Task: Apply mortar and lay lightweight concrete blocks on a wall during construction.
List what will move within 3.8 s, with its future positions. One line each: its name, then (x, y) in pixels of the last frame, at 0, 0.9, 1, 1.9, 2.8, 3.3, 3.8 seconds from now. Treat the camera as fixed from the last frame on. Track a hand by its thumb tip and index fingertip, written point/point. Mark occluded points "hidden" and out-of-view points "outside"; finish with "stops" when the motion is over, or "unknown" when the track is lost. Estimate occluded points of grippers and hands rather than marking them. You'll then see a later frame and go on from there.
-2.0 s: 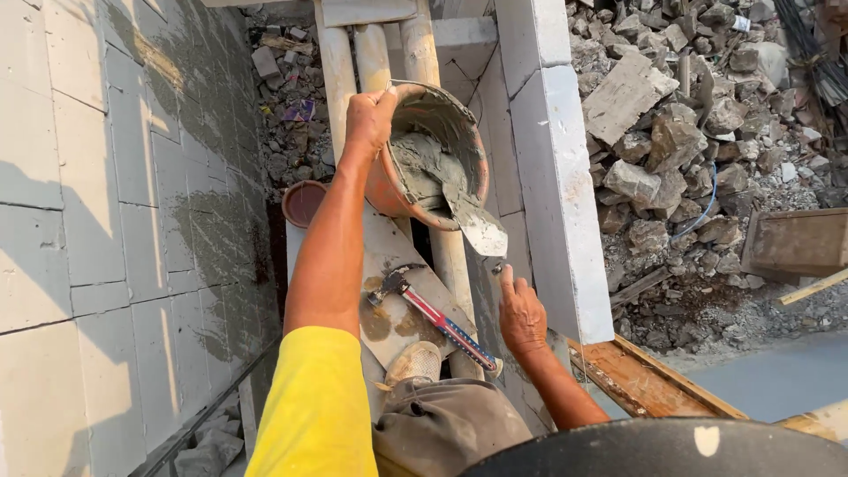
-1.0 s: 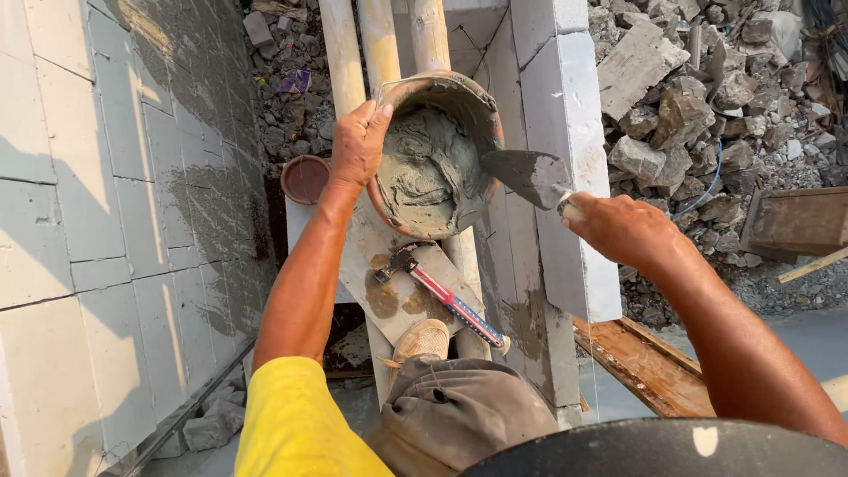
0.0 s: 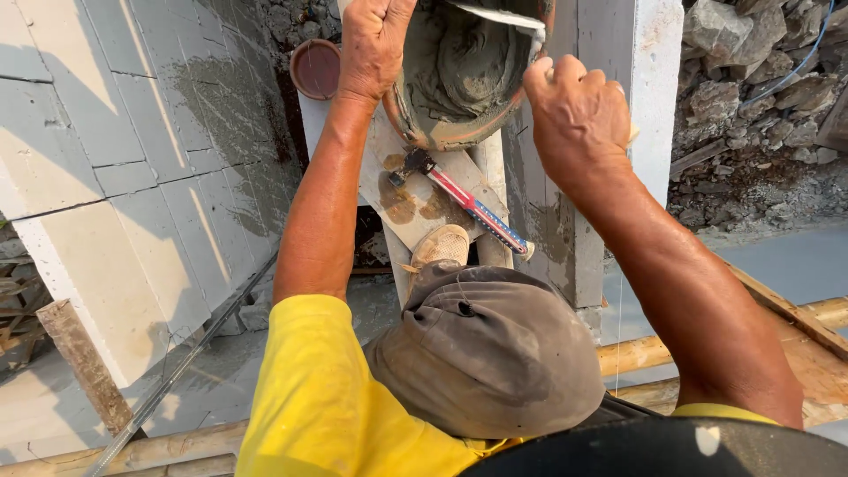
orange mortar bucket: (466, 64) (462, 44) (458, 51) (435, 15) (452, 38) (433, 27) (420, 10)
wooden-handled trowel: (530, 32) (484, 109) (493, 121) (512, 133) (512, 103) (574, 158) (527, 160)
left hand: outside/(397, 23) outside outside outside outside outside outside
right hand: (547, 120)/(542, 92) (507, 164)/(514, 147) (516, 161)/(522, 147) (542, 184)/(539, 153) (542, 166)/(547, 144) (576, 220)/(584, 189) (562, 189)/(542, 195)

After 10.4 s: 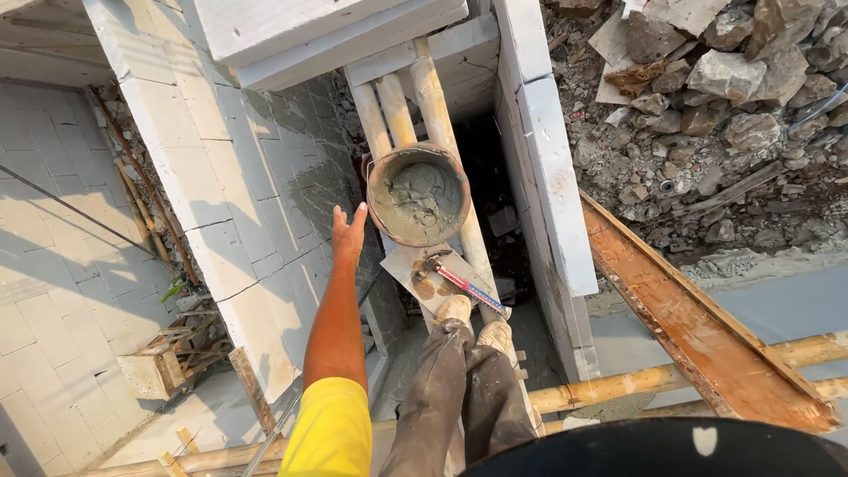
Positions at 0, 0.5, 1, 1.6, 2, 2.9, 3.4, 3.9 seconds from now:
orange mortar bucket: (417, 196) (422, 194) (429, 206) (472, 243) (435, 210) (438, 201) stops
wooden-handled trowel: hidden hidden (564, 405) (562, 440) (550, 434) (452, 237) (452, 253) (452, 253)
left hand: (365, 206)/(334, 207) (387, 161)/(358, 159) (442, 219)/(422, 242) (465, 232)/(449, 258) (438, 212)/(431, 228) (446, 431)/(438, 391) (467, 443)/(450, 419) outside

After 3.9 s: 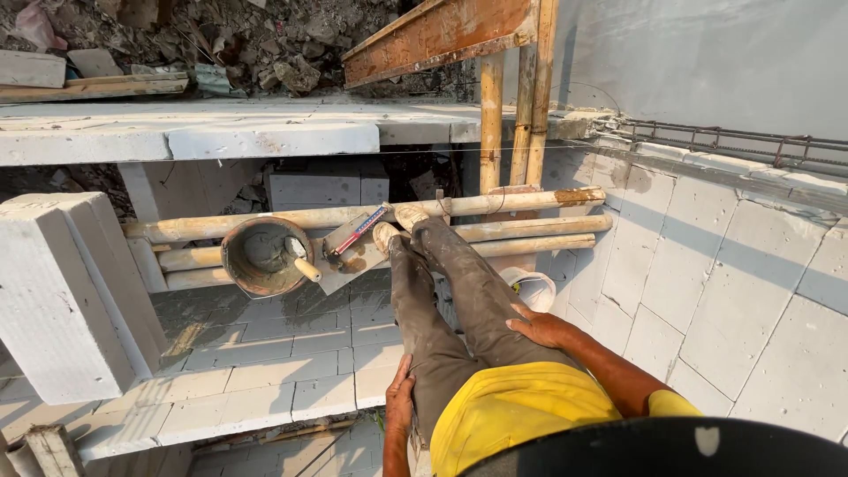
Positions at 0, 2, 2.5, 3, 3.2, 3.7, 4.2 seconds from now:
yellow tape measure: hidden hidden (520, 305) (576, 275) (590, 266) (466, 474) (533, 473)
right hand: (509, 323)/(516, 304) (506, 298)/(510, 296) (519, 301)/(529, 310) (591, 278)/(598, 265) (584, 271)/(591, 252) (597, 277)/(584, 256) (623, 248)/(609, 226)

